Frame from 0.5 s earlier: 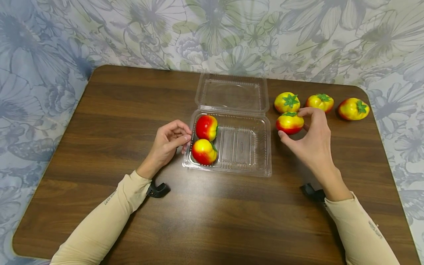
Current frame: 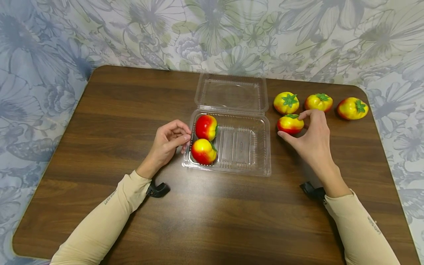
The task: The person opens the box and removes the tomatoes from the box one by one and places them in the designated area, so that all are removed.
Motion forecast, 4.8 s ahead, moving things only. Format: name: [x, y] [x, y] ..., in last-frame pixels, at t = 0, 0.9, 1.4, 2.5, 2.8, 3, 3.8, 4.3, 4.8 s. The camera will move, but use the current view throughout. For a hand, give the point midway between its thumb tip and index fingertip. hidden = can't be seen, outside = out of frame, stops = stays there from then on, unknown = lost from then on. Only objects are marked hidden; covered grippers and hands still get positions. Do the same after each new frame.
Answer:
right hand: [292, 125] [293, 127] [292, 124] [279, 117] [263, 114] [254, 115] [219, 125] [208, 144] [203, 150]

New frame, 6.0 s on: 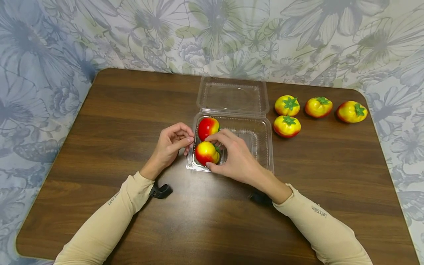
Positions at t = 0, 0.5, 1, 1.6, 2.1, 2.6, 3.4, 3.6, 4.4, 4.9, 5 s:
red-yellow tomato: [207, 154] [208, 152] [209, 151] [220, 148] [225, 143] [230, 138] [241, 131] [248, 130] [282, 119] [314, 118] [319, 118]
right hand: [206, 154] [208, 152] [210, 150] [224, 145] [229, 137] [233, 132] [238, 127] [244, 127] [278, 116] [311, 112] [316, 112]

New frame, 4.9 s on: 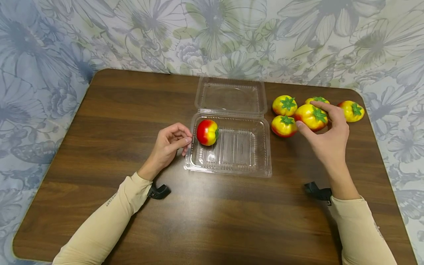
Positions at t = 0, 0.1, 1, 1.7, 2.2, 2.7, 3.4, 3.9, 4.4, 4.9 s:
red-yellow tomato: [311, 118] [316, 118] [325, 121] [317, 127] stops
right hand: [308, 112] [313, 112] [325, 114] [321, 122] stops

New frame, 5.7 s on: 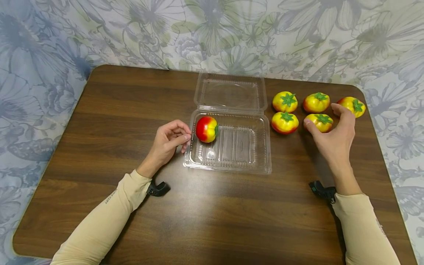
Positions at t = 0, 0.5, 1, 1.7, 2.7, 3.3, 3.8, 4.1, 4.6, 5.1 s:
right hand: [323, 113] [314, 109] [294, 106] [258, 102] [217, 118] [209, 128] [208, 133] [207, 133] [207, 130] [206, 129]

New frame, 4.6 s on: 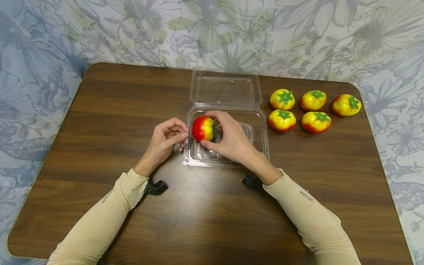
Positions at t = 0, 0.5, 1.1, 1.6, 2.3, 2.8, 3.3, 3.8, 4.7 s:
red-yellow tomato: [204, 129] [205, 128] [210, 123] [217, 120] [236, 115] [259, 108] [302, 102] [328, 102] [363, 103]
right hand: [204, 128] [203, 127] [207, 123] [212, 120] [232, 114] [258, 106] [304, 98] [331, 97] [368, 96]

